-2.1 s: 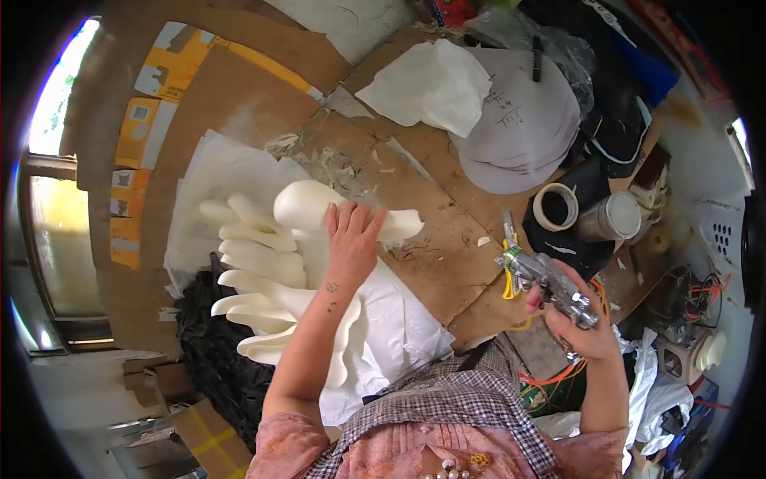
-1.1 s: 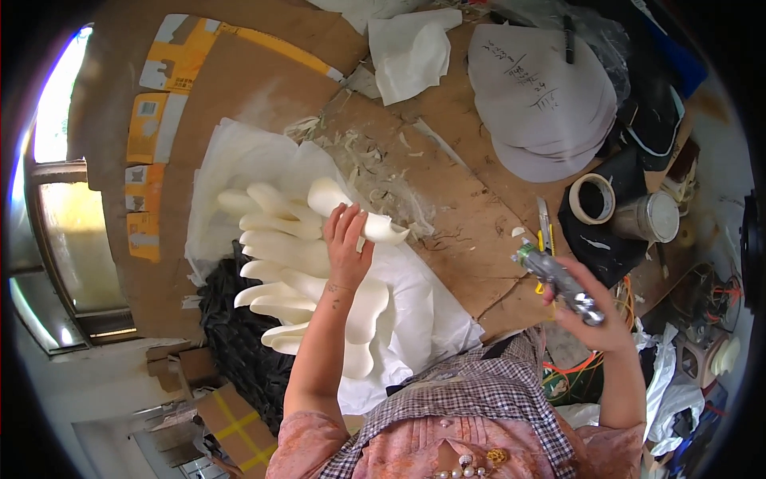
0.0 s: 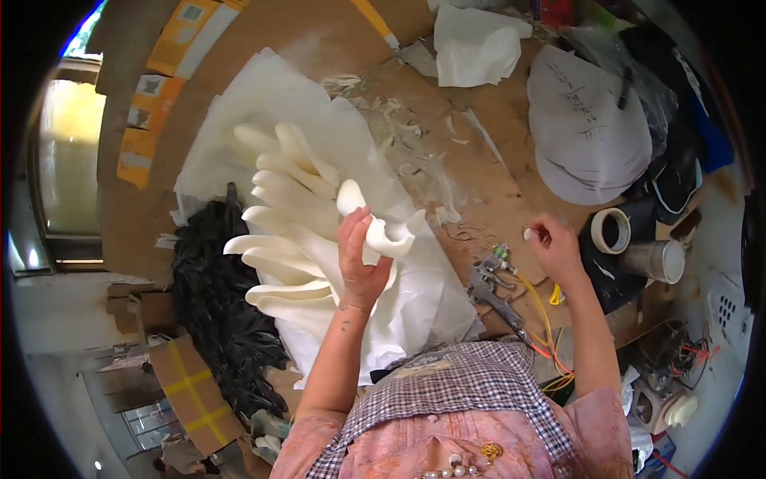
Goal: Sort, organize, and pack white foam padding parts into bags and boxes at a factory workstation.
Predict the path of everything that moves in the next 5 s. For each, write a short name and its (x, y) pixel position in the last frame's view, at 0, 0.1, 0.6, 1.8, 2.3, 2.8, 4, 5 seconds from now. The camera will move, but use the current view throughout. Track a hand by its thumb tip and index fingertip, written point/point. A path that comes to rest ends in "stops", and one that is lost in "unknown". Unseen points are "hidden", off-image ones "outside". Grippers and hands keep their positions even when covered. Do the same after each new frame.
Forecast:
white foam saddle pad with chipped nose: (376, 228) (379, 230) (380, 236) (395, 248) (390, 270) (402, 270) (420, 264) (427, 261)
small white foam scrap: (528, 234) hidden hidden hidden (384, 284) (399, 283) (423, 271) (422, 267)
left hand: (387, 246)/(369, 217) (393, 253)/(375, 223) (389, 258)/(369, 223) (401, 278)/(392, 234) (403, 288)/(396, 242) (412, 286)/(404, 241) (428, 286)/(426, 235) (429, 288)/(425, 236)
right hand: (532, 241)/(531, 236) (495, 245)/(491, 236) (463, 275)/(451, 271) (457, 258)/(436, 258) (445, 274)/(413, 274) (452, 274)/(427, 277) (462, 261)/(444, 256) (461, 260)/(455, 243)

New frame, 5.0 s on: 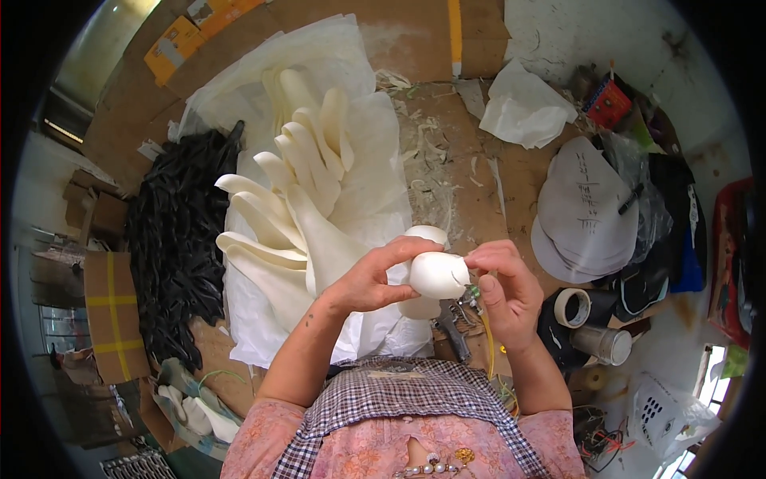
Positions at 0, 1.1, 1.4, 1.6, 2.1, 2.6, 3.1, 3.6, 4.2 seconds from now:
white foam saddle pad with chipped nose: (432, 273) (460, 259) (510, 247) (516, 236) (507, 243) stops
metal spray gun: (452, 329) (452, 329) (452, 329) (452, 329) (452, 329) (461, 312) (404, 435) (329, 465) (379, 471)
small white foam scrap: (461, 273) (478, 252) hidden hidden hidden hidden hidden hidden hidden
nested pair of white foam saddle pads: (266, 273) (266, 273) (266, 273) (266, 273) (266, 273) (266, 273) (266, 273) (279, 284) (284, 277)
left hand: (424, 296)/(439, 251) (448, 280)/(463, 230) (498, 243)/(515, 215) (500, 223)/(505, 210) (412, 236)/(409, 217) (387, 273)/(391, 253) (276, 312)/(267, 304) (288, 309)/(273, 283) (285, 303)/(274, 276)
right hand: (476, 281)/(477, 266) (510, 282)/(505, 251) (498, 304)/(534, 253) (501, 269)/(528, 235) (455, 303)/(467, 280) (457, 338)/(459, 309) (403, 448)/(421, 409) (342, 468)/(344, 438) (389, 476)/(405, 437)

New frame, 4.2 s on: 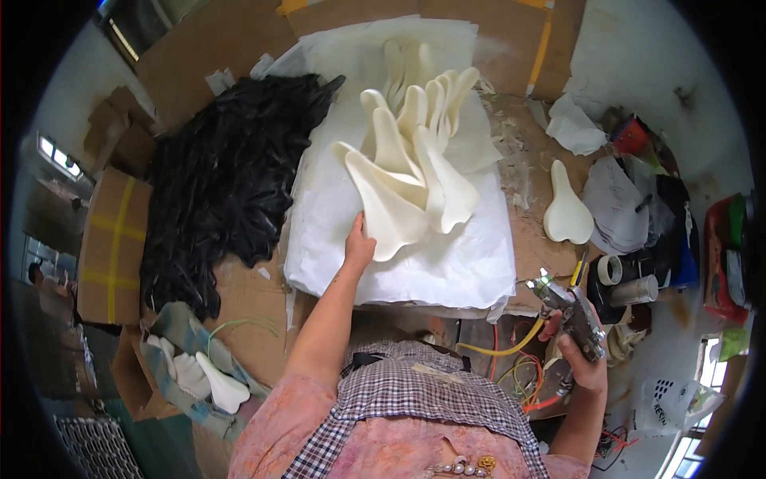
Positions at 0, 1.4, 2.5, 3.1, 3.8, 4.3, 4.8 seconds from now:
metal spray gun: (571, 315) (547, 297) (460, 260) (456, 264) (417, 259) (405, 262) (456, 283)
nested pair of white foam saddle pads: (385, 206) (401, 212) (340, 190) (293, 224) (290, 199) stops
white foam saddle pad: hidden (362, 168) (362, 168) (362, 168) (345, 197) (293, 215) (293, 215)
white foam saddle pad: hidden hidden (340, 131) (340, 131) (340, 131) (340, 131) (397, 175)
left hand: (369, 239)/(361, 211) (383, 233)/(368, 203) (327, 189)/(340, 174) (324, 203)/(308, 191) (343, 221)/(350, 209) (366, 160)/(360, 139) (397, 201)/(387, 184)
right hand: (561, 341)/(571, 293) (541, 324)/(548, 284) (470, 289)/(476, 249) (461, 296)/(471, 256) (424, 300)/(442, 255) (410, 298)/(431, 261) (452, 318)/(471, 284)

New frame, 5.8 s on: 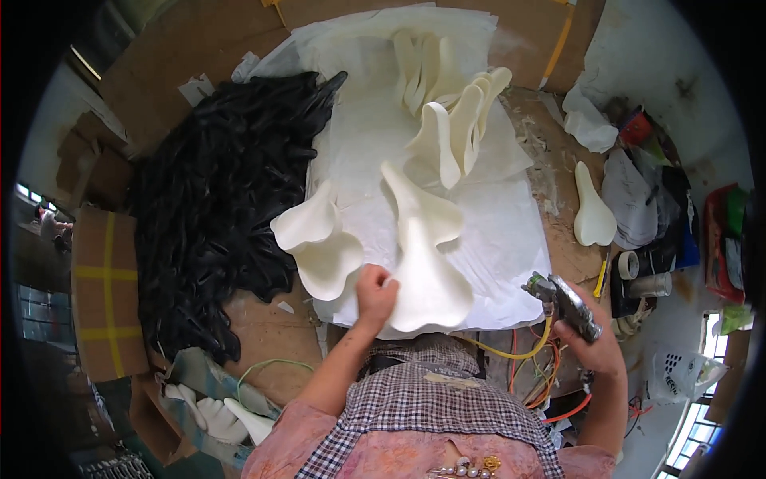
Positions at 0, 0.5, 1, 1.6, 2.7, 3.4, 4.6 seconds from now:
metal spray gun: (566, 307) (559, 297) (577, 279) (589, 261) (587, 285) (587, 305) (604, 260)
white foam saddle pad: (425, 285) (389, 246) stops
white foam saddle pad: (436, 144) (436, 144) (456, 113) (467, 248) (438, 212) stops
white foam saddle pad: (464, 129) (464, 129) (464, 129) (464, 129) (464, 129) (460, 133) (532, 232)
white foam saddle pad: hidden hidden hidden hidden hidden (479, 127) (466, 136)
left hand: (392, 281)/(385, 282) (361, 218)/(340, 188) (433, 89)/(416, 68) (446, 255)/(436, 230) (407, 157)/(400, 147) (446, 140)/(445, 136) (440, 147)/(430, 147)
right hand: (555, 328)/(560, 288) (551, 319)/(555, 280) (570, 298)/(573, 265) (581, 286)/(580, 242) (571, 311)/(586, 264) (568, 325)/(585, 286) (598, 280)/(603, 243)

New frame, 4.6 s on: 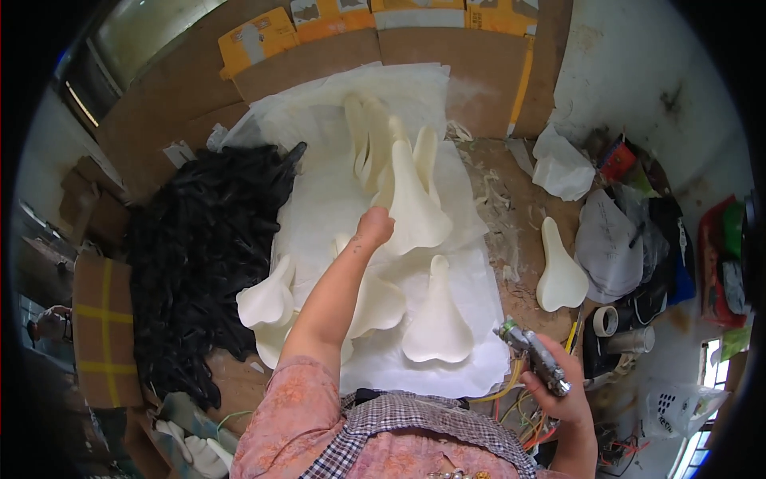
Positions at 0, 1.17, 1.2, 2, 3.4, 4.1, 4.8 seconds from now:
metal spray gun: (536, 356) (546, 302) (543, 302) (547, 287) (528, 241) (541, 237) (520, 235)
white foam saddle pad: (414, 210) (432, 309) stops
white foam saddle pad: hidden (381, 275) (377, 289) (368, 285) stops
stack of white foam saddle pads: (373, 144) (373, 144) (373, 144) (393, 165) (319, 202) (382, 186) (391, 171)
left hand: (392, 220)/(383, 220) (346, 268)/(343, 263) (339, 287)/(335, 281) (364, 168)/(363, 168) (307, 217)/(294, 193) (364, 185)/(359, 181) (381, 177)/(380, 173)
right hand: (527, 376)/(536, 337) (531, 330)/(543, 287) (531, 328)/(542, 285) (536, 304)/(545, 267) (517, 261)/(520, 230) (535, 259)/(538, 226) (511, 253)/(513, 226)

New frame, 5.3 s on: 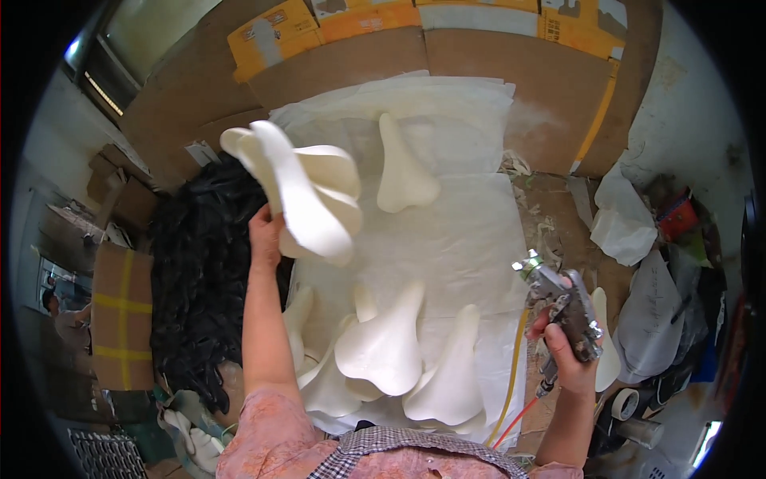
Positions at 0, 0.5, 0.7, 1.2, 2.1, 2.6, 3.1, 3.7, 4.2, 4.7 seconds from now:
metal spray gun: (566, 305) (531, 320) (520, 338) stops
nested pair of white foam saddle pads: (297, 317) (297, 317) (297, 317) (297, 317) (297, 317) (297, 317) (297, 317) (291, 341) (285, 315) hidden
white foam saddle pad: hidden hidden (281, 386) (281, 386) (281, 386) (281, 386) (281, 386) (295, 374) (341, 368) (262, 472)
white foam saddle pad: (328, 386) (328, 386) (328, 386) (328, 386) (328, 386) (328, 386) (328, 386) (345, 386) hidden hidden
stack of white foam saddle pads: (302, 195) (275, 223) (233, 262) (186, 400) (311, 395) outside outside stops
white foam saddle pad: (405, 174) (405, 174) (405, 174) (405, 174) (459, 338) outside hidden hidden hidden hidden
left hand: (287, 211)/(285, 200) (263, 243)/(262, 235) (223, 279)/(224, 266) (215, 403)/(213, 389) (307, 399)/(301, 378) outside outside (267, 340)/(286, 349) (324, 354)/(341, 344) (266, 431)/(274, 414)
right hand: (547, 329)/(563, 281) (527, 331)/(546, 301) (498, 264)/(505, 241) (440, 207)/(441, 212) (464, 379)/(473, 334) outside (440, 283)/(443, 264) (429, 314)/(425, 298) (424, 332)/(418, 324) (291, 354)/(286, 342)

